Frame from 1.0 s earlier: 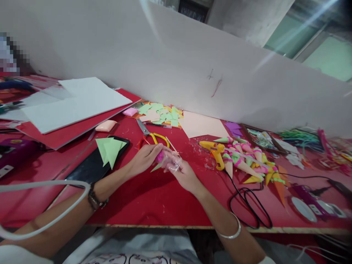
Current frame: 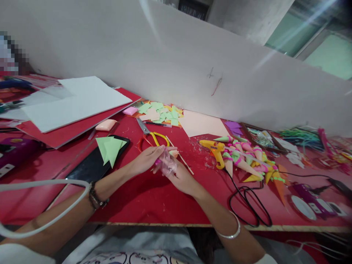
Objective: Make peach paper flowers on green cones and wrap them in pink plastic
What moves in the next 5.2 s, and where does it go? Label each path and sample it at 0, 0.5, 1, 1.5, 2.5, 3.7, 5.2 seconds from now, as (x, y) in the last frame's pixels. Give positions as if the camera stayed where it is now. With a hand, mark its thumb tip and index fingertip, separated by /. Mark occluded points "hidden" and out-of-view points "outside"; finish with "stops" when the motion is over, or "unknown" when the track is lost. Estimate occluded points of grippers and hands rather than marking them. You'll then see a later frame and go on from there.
pink translucent plastic bag: (168, 163) (167, 170) (172, 156) (174, 155) (156, 143) (166, 140) (173, 147)
magenta clay lump: (158, 161) (162, 159) (166, 156) (168, 154) (160, 154) (184, 150) hidden
left hand: (166, 147)/(175, 151) (171, 154)/(181, 156) (161, 144)/(161, 164) (165, 149)/(159, 162) (152, 134)/(147, 146) (156, 137)/(154, 147) (164, 145)/(164, 144)
right hand: (163, 170)/(155, 157) (165, 176)/(160, 178) (167, 164)/(161, 160) (169, 161)/(165, 150) (179, 155)/(178, 151) (183, 151)/(183, 150) (178, 153)/(178, 154)

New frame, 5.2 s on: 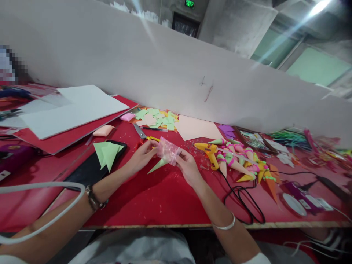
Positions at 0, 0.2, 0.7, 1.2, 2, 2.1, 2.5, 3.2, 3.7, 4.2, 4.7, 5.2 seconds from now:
pink translucent plastic bag: (168, 150) (171, 154) (174, 143) (169, 140) (170, 154) (171, 154) (171, 156) (170, 159) (170, 167) (170, 166) (169, 165) (165, 167)
left hand: (160, 148)/(160, 147) (169, 162)/(166, 150) (168, 155)/(169, 159) (170, 147)/(162, 149) (169, 153)/(173, 153) (170, 154)/(174, 153) (170, 154)/(173, 154) (171, 154)/(174, 158) (174, 157)/(170, 166) (174, 154)/(172, 161) (171, 157)/(167, 160) (169, 154)/(166, 160)
right hand: (174, 156)/(173, 156) (174, 159)/(174, 163) (170, 155)/(174, 157) (172, 142)/(173, 137) (170, 157)/(167, 155) (171, 156)/(170, 154) (172, 156)/(175, 153) (173, 158)/(172, 158) (170, 165)/(169, 167) (170, 158)/(168, 169) (174, 160)/(170, 167) (181, 164)/(162, 174)

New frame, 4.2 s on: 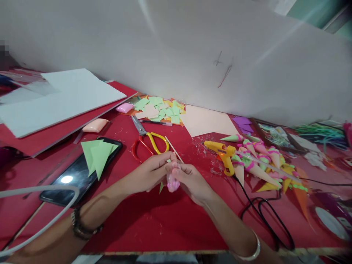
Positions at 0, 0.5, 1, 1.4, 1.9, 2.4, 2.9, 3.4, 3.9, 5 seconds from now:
pink translucent plastic bag: (173, 179) (172, 180) (165, 185) (165, 183) (165, 187) (167, 180) (164, 179) (166, 176) (169, 176) (183, 209)
left hand: (178, 164)/(176, 172) (175, 168)/(169, 171) (172, 166)/(168, 172) (179, 168)/(172, 175) (179, 172)/(171, 180) (180, 174)/(171, 180) (180, 177)/(171, 182) unknown
right hand: (174, 169)/(171, 183) (179, 175)/(173, 184) (188, 186)/(162, 197) (197, 169)/(162, 193) (203, 170)/(155, 191) (200, 163)/(151, 184) (211, 169)/(157, 186) (198, 163)/(152, 181) (190, 159)/(147, 182) (254, 217)/(171, 210)

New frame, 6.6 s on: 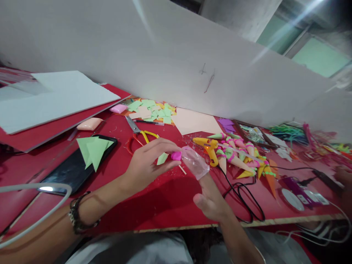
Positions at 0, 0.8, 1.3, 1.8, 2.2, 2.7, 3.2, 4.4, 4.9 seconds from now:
pink translucent plastic bag: (195, 162) (185, 164) (186, 167) (192, 167) (182, 171) (176, 176) (175, 174) (178, 175) (173, 176)
magenta clay lump: (176, 156) (169, 151) (169, 157) (176, 172) (159, 156) (157, 170) (153, 172) (155, 168) (157, 168)
left hand: (179, 162)/(182, 152) (170, 151)/(175, 149) (171, 158)/(176, 161) (179, 175)/(182, 170) (161, 156)/(165, 163) (172, 172)/(168, 177) (164, 173)/(163, 179) (167, 167)/(172, 166) (168, 169)/(173, 169)
right hand: (194, 198)/(183, 157) (224, 178)/(179, 158) (228, 172)/(184, 159) (230, 168)/(196, 166) (175, 176)/(185, 180) (169, 186)/(178, 189) (165, 184)/(173, 188) (169, 177)/(169, 177) (168, 179)/(169, 179)

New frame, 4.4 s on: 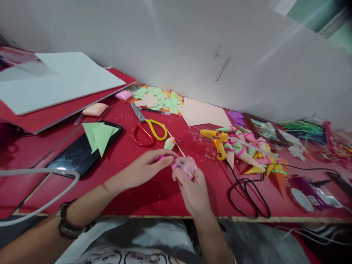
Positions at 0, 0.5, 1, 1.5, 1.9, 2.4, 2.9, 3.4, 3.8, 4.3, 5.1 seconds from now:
pink translucent plastic bag: (184, 166) (180, 167) (181, 164) (187, 161) (183, 162) (178, 163) (178, 167) (177, 165) (175, 163) (171, 169) (173, 168)
magenta clay lump: (161, 158) (162, 158) (164, 158) (164, 155) (165, 154) (165, 154) (156, 158) (149, 154) (152, 158) (155, 162) hidden
left hand: (174, 158)/(179, 157) (175, 159)/(179, 160) (163, 153)/(176, 152) (168, 158)/(167, 158) (169, 153)/(167, 156) (163, 151)/(169, 150) (157, 145)/(160, 158) (155, 143)/(152, 158) (160, 150)/(167, 147) (173, 165)/(176, 167) (172, 158)/(168, 165)
right hand: (175, 168)/(175, 168) (174, 169)/(175, 170) (180, 162)/(178, 168) (186, 161)/(183, 159) (180, 169)/(178, 156) (181, 167)/(178, 158) (174, 166)/(173, 167) (177, 164)/(174, 167) (170, 170)/(172, 162) (171, 167)/(168, 170) (164, 174)/(162, 171)

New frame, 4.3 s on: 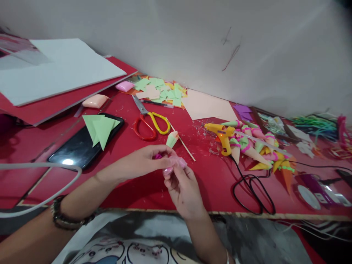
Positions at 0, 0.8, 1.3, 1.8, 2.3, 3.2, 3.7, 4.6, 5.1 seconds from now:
pink translucent plastic bag: (174, 164) (176, 163) (175, 167) (173, 156) (167, 157) (165, 166) (164, 169) (162, 166) (167, 161)
magenta clay lump: (158, 156) hidden hidden (159, 150) (152, 149) (144, 161) (142, 162) (142, 151) (141, 150)
left hand: (177, 160)/(179, 162) (175, 153)/(171, 160) (175, 154)/(170, 163) (161, 137)/(171, 131) (155, 137)/(166, 132) (163, 163)/(166, 158) (160, 167)/(162, 167) (138, 134)/(159, 133) (144, 137)/(152, 135)
right hand: (174, 162)/(171, 165) (167, 169)/(165, 166) (171, 173)/(169, 172) (169, 164)/(162, 151) (172, 162)/(169, 162) (175, 155)/(170, 160) (174, 156)/(170, 172) (176, 161)/(157, 161) (181, 158)/(166, 155)

